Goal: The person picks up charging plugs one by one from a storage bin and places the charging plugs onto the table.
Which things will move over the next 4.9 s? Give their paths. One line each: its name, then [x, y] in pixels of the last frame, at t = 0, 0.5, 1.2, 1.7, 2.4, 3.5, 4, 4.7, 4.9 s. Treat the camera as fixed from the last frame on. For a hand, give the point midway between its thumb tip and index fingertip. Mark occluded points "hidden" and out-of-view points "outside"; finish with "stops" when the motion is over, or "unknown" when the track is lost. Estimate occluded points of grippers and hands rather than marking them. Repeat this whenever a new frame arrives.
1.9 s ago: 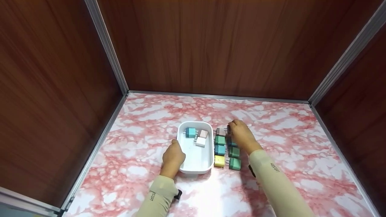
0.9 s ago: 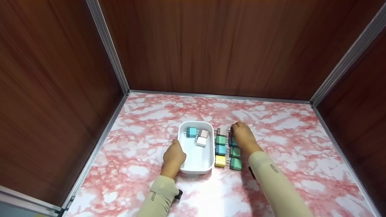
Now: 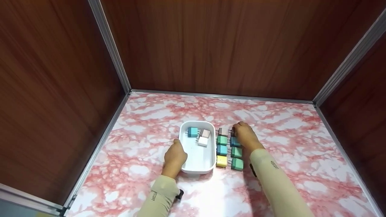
right hand: [237, 128] [237, 131] [238, 131] [237, 127] [230, 120] [215, 122] [209, 127] [204, 134] [203, 136]

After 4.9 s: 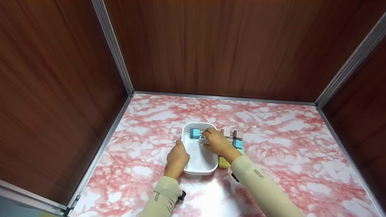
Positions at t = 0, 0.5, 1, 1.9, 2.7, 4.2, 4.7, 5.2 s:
white charging plug: [204, 142] [204, 142] [203, 143] [204, 144] [203, 147] [204, 144] [209, 141] [214, 140]
right hand: [205, 138] [206, 141] [206, 140] [206, 141] [206, 143] [207, 141] [212, 139] [217, 138]

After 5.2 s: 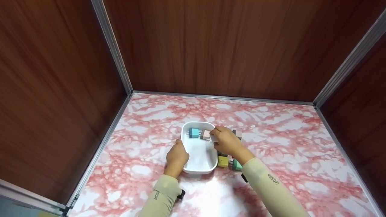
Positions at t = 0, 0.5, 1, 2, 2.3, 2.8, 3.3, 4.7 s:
white charging plug: [213, 139] [218, 138] [222, 139] [234, 142] [238, 145] [243, 147] [249, 151] [251, 155]
right hand: [216, 137] [220, 137] [225, 137] [236, 140] [241, 142] [245, 146] [250, 149] [253, 154]

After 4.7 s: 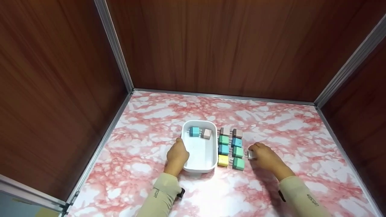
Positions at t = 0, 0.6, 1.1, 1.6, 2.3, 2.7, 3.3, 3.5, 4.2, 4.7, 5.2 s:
right hand: [253, 154] [253, 154] [252, 151] [249, 145] [240, 139] [234, 136] [223, 133] [221, 132] [211, 133] [209, 135] [207, 133]

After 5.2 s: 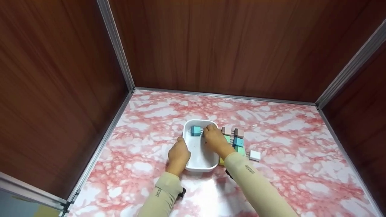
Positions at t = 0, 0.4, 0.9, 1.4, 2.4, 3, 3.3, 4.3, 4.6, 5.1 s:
pink charging plug: [205, 133] [204, 132] hidden hidden [204, 133] [205, 134] [207, 134] [214, 138] [216, 140] [220, 143]
right hand: [209, 133] [209, 130] [209, 130] [209, 131] [208, 131] [210, 131] [212, 132] [217, 136] [221, 138] [224, 141]

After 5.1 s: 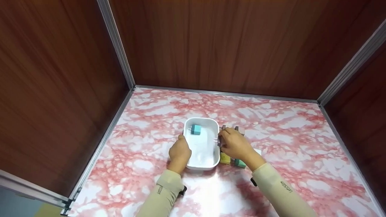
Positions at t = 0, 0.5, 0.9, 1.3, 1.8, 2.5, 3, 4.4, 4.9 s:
pink charging plug: [220, 140] [225, 143] [228, 145] [233, 148] [238, 151] [245, 155] [249, 157] [255, 162] [254, 164]
right hand: [224, 139] [228, 141] [232, 143] [235, 147] [242, 149] [246, 153] [252, 154] [258, 160] [257, 161]

